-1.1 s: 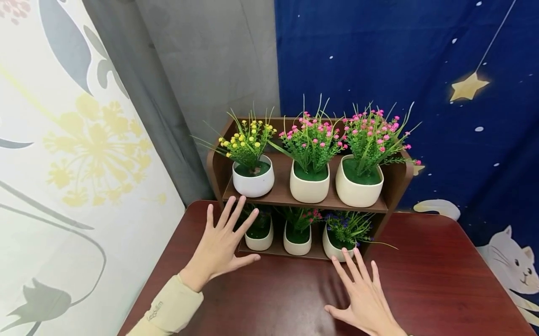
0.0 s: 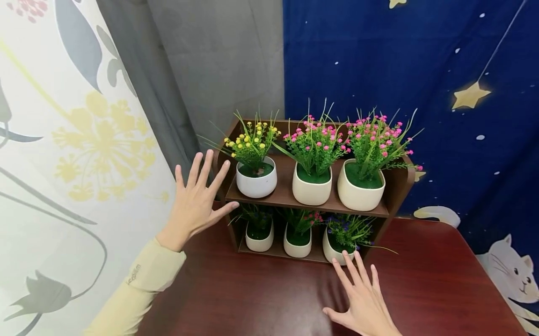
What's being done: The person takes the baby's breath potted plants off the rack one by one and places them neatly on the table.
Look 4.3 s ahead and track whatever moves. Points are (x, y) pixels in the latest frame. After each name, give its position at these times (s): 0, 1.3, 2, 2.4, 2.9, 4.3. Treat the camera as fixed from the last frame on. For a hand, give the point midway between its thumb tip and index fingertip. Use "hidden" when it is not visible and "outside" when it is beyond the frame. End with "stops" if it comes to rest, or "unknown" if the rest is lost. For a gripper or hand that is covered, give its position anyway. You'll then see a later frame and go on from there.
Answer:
yellow flower plant in round white pot: (255, 165) (255, 165) (255, 165) (255, 165) (255, 165) (268, 189)
left hand: (228, 184) (215, 159) stops
right hand: (325, 286) (314, 286) (283, 238) (264, 207) (260, 184) (272, 204)

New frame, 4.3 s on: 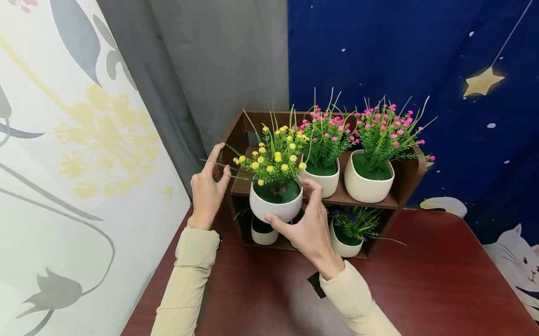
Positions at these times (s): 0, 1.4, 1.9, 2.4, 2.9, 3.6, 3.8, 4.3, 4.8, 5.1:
yellow flower plant in round white pot: (275, 183) (437, 230) (499, 239) (495, 236) (485, 241) (484, 237) (483, 237) (482, 234) stops
right hand: (280, 198) (436, 253) (496, 254) (488, 251) (476, 255) (479, 252) (478, 251) (484, 250) (498, 256) (487, 256)

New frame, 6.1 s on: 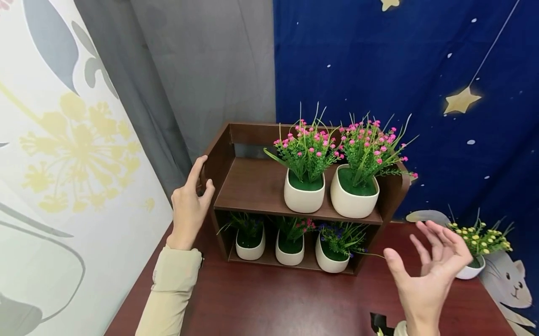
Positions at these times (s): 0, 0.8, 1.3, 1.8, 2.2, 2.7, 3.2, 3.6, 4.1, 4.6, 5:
right hand: (413, 241) (340, 226) (321, 216) (305, 194) (302, 191) (302, 190) (300, 190) (301, 191) (300, 190) (300, 192) (301, 195)

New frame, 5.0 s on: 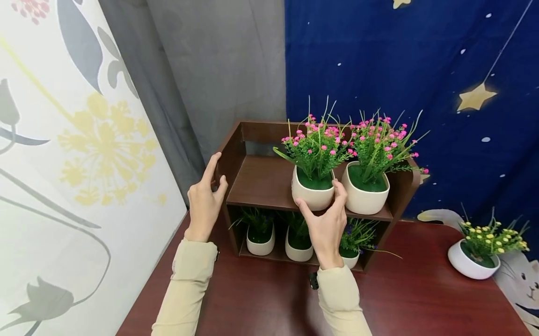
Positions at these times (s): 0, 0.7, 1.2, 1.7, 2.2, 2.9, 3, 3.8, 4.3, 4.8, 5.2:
pink flower plant in cream pot with Life lettering: (314, 171) (361, 230) (476, 252) (438, 258) (432, 249) (431, 247) stops
right hand: (311, 191) (358, 264) (469, 286) (442, 281) (437, 270) (432, 265) (433, 265) (431, 265) (431, 263) (432, 263) (446, 259)

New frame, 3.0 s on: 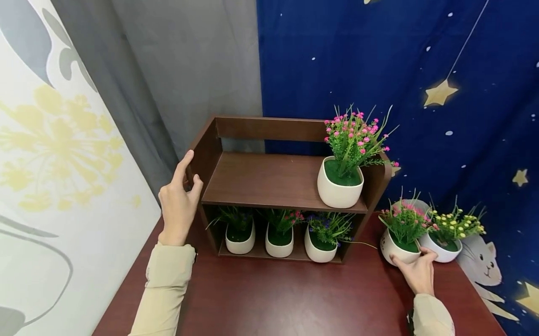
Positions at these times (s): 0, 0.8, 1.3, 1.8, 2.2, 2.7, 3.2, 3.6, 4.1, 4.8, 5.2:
right hand: (405, 253) (403, 253) (403, 251) (404, 251) (416, 247) (436, 241) (399, 228) (363, 216) (341, 195) (338, 186) (339, 187)

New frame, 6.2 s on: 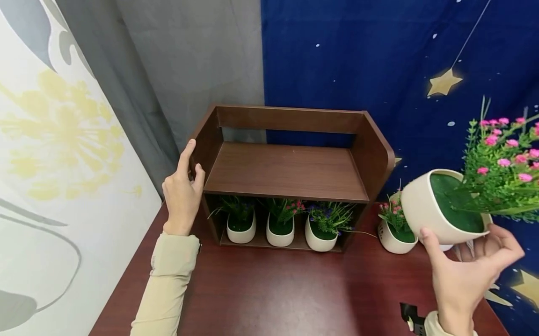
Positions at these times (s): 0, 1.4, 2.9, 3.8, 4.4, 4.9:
pink flower plant in wider cream pot: (468, 192) (402, 230) (377, 228) (373, 222) stops
right hand: (449, 228) (396, 259) (373, 250) (367, 240) (366, 237) (364, 237)

